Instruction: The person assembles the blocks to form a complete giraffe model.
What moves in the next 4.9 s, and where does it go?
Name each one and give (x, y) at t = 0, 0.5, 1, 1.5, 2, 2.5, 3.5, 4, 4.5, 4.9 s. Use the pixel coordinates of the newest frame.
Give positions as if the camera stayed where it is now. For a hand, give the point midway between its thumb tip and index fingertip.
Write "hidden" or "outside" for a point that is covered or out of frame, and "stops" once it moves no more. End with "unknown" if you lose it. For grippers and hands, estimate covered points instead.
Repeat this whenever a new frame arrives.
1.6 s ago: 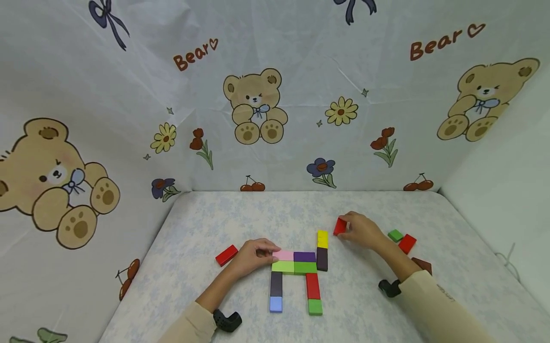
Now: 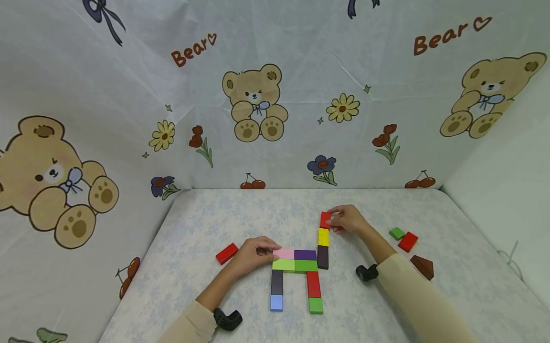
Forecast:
right hand: (331, 218) (329, 218) (329, 218) (329, 218) (336, 218) (346, 227) (397, 222) (416, 233) (415, 243) (416, 243)

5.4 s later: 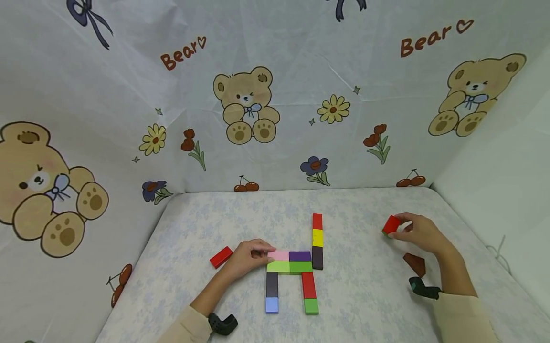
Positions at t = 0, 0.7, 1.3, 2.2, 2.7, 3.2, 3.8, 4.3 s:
red rectangular block: (392, 225) (352, 221) (333, 203) (327, 206) (319, 205) stops
right hand: (397, 228) (358, 224) (339, 205) (334, 203) (325, 203) stops

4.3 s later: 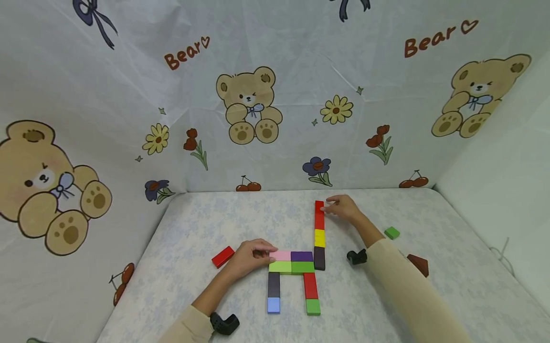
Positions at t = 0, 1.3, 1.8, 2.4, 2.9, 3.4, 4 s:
small green square block: (392, 232) (392, 232) (392, 232) (392, 233) (390, 233) (382, 232) (365, 222)
right hand: (328, 205) (379, 207) (394, 220) (399, 233) (395, 235) (387, 235) (370, 223)

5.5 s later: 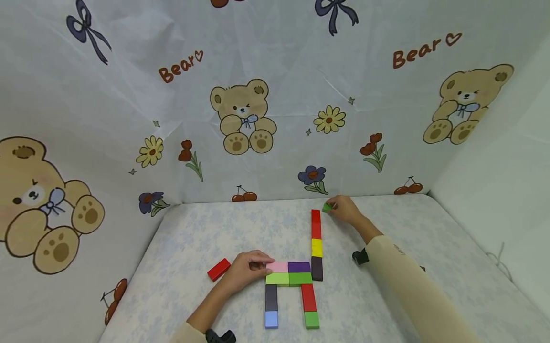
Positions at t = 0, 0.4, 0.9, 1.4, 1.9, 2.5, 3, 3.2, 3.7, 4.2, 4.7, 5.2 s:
small green square block: (327, 208) (327, 208) (324, 206) (317, 204) stops
right hand: (331, 209) (335, 206) (331, 206) (325, 205) (324, 206) (328, 203) (341, 212) (349, 219) (386, 235) (418, 255) (421, 274) (412, 266)

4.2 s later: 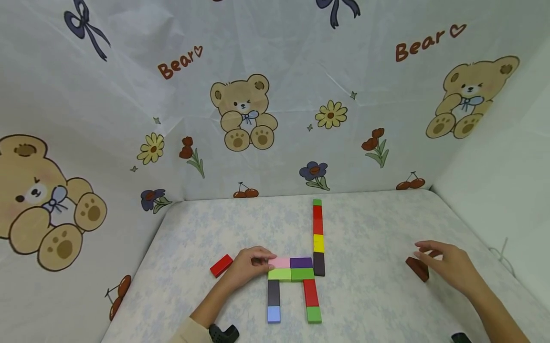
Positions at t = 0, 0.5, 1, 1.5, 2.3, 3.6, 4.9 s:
brown trapezoid block: (418, 269) (422, 267) (413, 258) (379, 233) (347, 214) (331, 201) (329, 200)
right hand: (420, 251) (423, 269) (415, 261) (383, 236) (352, 216) (337, 204) (335, 202)

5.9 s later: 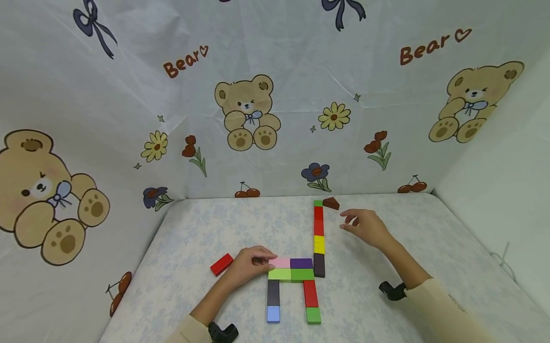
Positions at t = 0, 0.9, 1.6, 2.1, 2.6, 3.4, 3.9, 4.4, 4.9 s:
left hand: (279, 264) (279, 264) (279, 264) (279, 264) (279, 264) (266, 250) (239, 247) (231, 264) (235, 263)
right hand: (345, 222) (322, 256) (319, 264) (320, 265) stops

